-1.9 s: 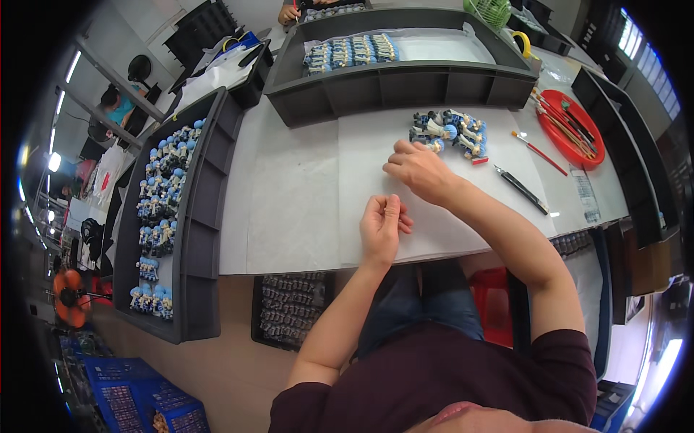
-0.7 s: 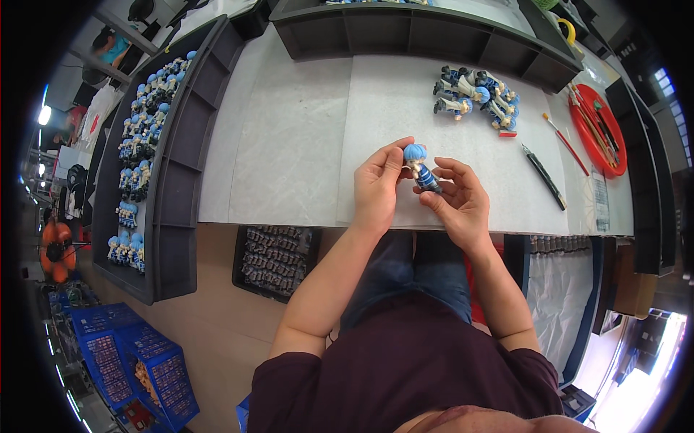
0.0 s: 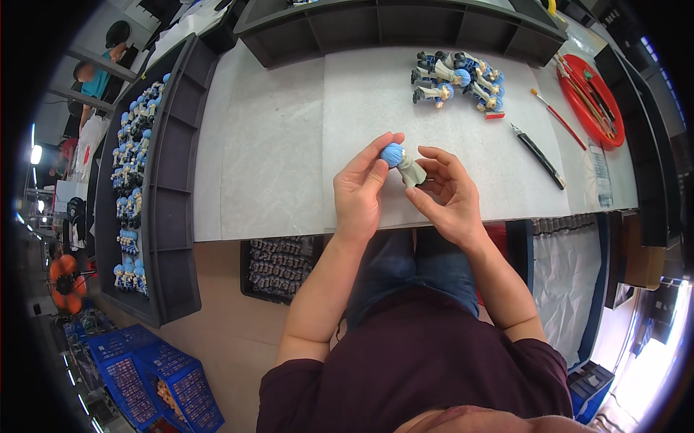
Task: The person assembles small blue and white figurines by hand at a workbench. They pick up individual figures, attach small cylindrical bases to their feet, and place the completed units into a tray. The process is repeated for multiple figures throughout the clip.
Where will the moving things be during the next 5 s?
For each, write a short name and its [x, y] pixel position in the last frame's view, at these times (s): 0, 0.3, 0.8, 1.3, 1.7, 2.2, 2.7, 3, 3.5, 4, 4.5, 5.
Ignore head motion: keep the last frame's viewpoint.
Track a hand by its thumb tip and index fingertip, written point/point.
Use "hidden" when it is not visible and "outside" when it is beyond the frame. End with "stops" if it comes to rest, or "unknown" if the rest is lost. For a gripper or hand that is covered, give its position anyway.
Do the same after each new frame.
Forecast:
blue-haired figurine: [403, 165] [404, 165] [429, 168] [593, 235] [540, 252] hidden hidden hidden hidden hidden hidden hidden
blue-haired figurine: [434, 94] [434, 94] [434, 94] [436, 92] [423, 125] [413, 168] [411, 175] [416, 175] stops
left hand: [383, 159]/[389, 134] [385, 157]/[390, 132] [400, 167]/[401, 149] [437, 101]/[438, 80] [429, 123]/[428, 99] [399, 151]/[408, 137] [397, 159]/[405, 143] [394, 159]/[405, 144] [394, 157]/[405, 145] [397, 166]/[401, 147] [397, 167]/[401, 146] [397, 173]/[402, 145]
right hand: [409, 193]/[422, 148] [408, 192]/[422, 149] [429, 182]/[437, 157] [586, 243]/[592, 239] [535, 256]/[540, 252] [557, 233]/[560, 228] [429, 195]/[429, 163] [428, 190]/[425, 163] [425, 195]/[428, 165] [421, 198]/[437, 159] [422, 197]/[434, 159] [424, 193]/[432, 162]

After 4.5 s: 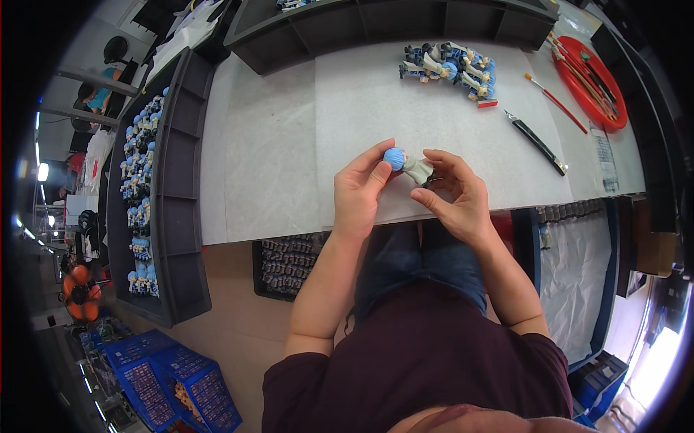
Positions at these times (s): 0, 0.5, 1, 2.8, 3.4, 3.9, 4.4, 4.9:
blue-haired figurine: [408, 166] [408, 166] [593, 213] [554, 236] stops
left hand: [388, 163]/[391, 142] [389, 168]/[392, 140] [388, 176]/[391, 151] [378, 155]/[380, 134] [373, 150]/[382, 137] [374, 149]/[384, 137] [376, 155]/[378, 137] [374, 162]/[374, 134]
right hand: [414, 191]/[425, 152] [416, 186]/[423, 155] [591, 224]/[599, 220] [400, 186]/[404, 147] [398, 188]/[404, 152] [404, 181]/[412, 146] stops

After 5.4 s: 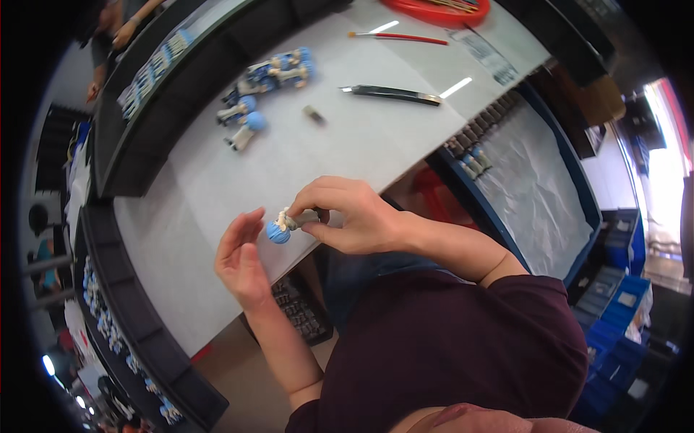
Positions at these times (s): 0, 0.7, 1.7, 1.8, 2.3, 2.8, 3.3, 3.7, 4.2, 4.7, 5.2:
blue-haired figurine: [285, 225] [489, 154] stops
blue-haired figurine: [246, 131] [246, 131] [259, 207] [260, 217] [262, 214] [263, 216] [263, 218] [265, 215] [259, 214] [259, 217] [384, 140]
left hand: [252, 238]/[243, 212] [260, 235]/[249, 214] [229, 205]/[242, 178] [230, 217]/[241, 189] [237, 215]/[244, 192] [239, 216]/[246, 193] [240, 215]/[248, 193] [255, 217]/[245, 196] [255, 220]/[236, 196] [255, 224]/[237, 199] [248, 231]/[238, 206]
right hand: [317, 217]/[304, 202] [492, 158]/[496, 153] [352, 189]/[344, 166] [300, 217]/[285, 183] [283, 233]/[267, 194] [284, 235]/[268, 196] [284, 237]/[269, 195] [293, 222]/[270, 186] [288, 222]/[271, 182] [284, 220]/[273, 188] [399, 150]/[408, 127]

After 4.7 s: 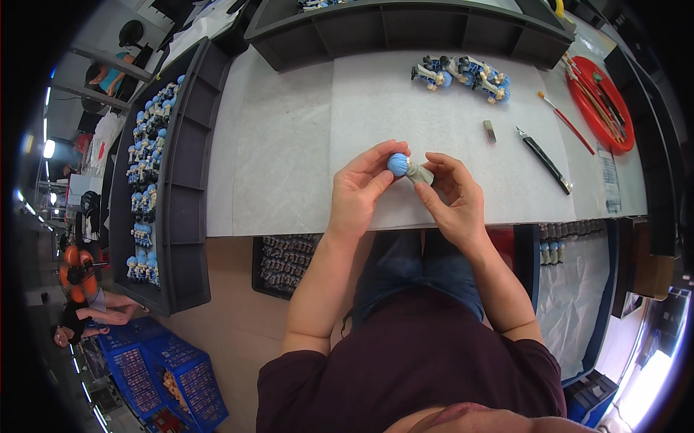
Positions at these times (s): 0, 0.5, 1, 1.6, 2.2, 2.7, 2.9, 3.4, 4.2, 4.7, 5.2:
blue-haired figurine: [410, 169] [537, 188] [570, 252] stops
blue-haired figurine: [432, 77] [432, 77] [432, 77] [432, 77] [404, 144] [409, 166] [409, 168] [408, 169] [407, 174] stops
left hand: [393, 171]/[393, 140] [384, 172]/[387, 146] [379, 170]/[382, 152] [443, 109]/[443, 89] [402, 136]/[407, 128] [392, 156]/[402, 139] [391, 156]/[402, 141] [390, 155]/[402, 141] [390, 152]/[397, 152] [384, 154]/[394, 153] [386, 161]/[395, 151]
right hand: [419, 187]/[428, 156] [536, 202]/[552, 192] [565, 256]/[573, 254] [574, 247]/[585, 246] [493, 210]/[501, 192] [417, 191]/[420, 163] [417, 191]/[420, 162] [416, 193]/[419, 162] [425, 190]/[425, 160] [436, 178]/[423, 156] [434, 182]/[425, 155]

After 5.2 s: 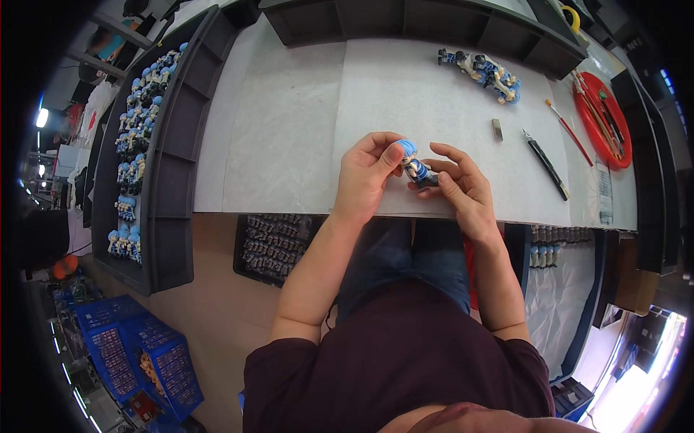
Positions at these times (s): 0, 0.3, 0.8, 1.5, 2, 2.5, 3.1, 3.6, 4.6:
blue-haired figurine: [415, 165] [419, 159] [420, 158] [566, 257] stops
blue-haired figurine: [455, 58] [455, 58] [455, 58] [455, 58] [455, 58] [485, 63] [417, 159] stops
left hand: [395, 146]/[403, 137] [401, 148]/[409, 132] [400, 154]/[402, 129] [394, 163]/[399, 146] [458, 126]/[468, 112] [472, 68]/[496, 46] [421, 171]/[415, 129] [401, 141]/[407, 129] [403, 145]/[408, 131]
right hand: [440, 173]/[433, 145] [431, 181]/[450, 143] [426, 182]/[437, 154] [563, 262]/[567, 263] [566, 257]/[571, 259] [585, 245]/[593, 239] [432, 167]/[432, 143] [428, 176]/[429, 148] [427, 182]/[442, 140]

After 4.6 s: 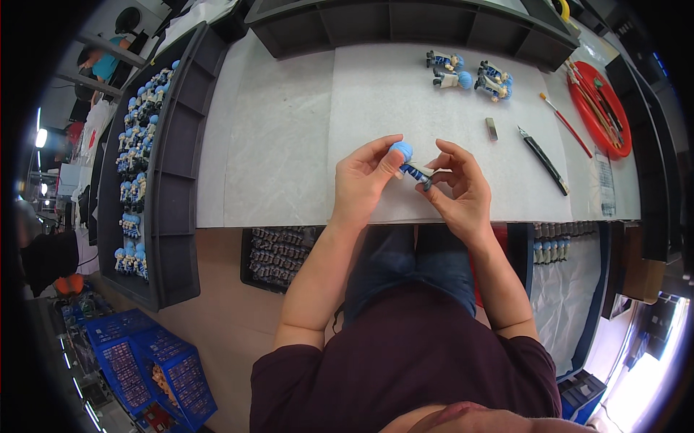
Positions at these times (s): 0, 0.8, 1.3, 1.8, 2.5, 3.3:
blue-haired figurine: [411, 165] [400, 162] [593, 253] [567, 254] [570, 252] [574, 249]
blue-haired figurine: [452, 80] [452, 80] [452, 80] [452, 80] [443, 126] [405, 158]
left hand: [396, 152]/[400, 137] [387, 159]/[392, 133] [381, 163]/[385, 141] [423, 134]/[427, 119] [436, 122]/[440, 97] [383, 144]/[397, 128]
right hand: [422, 188]/[434, 144] [426, 178]/[427, 155] [591, 257]/[595, 256] [569, 254]/[570, 253] [549, 217]/[552, 207] [430, 176]/[426, 152]

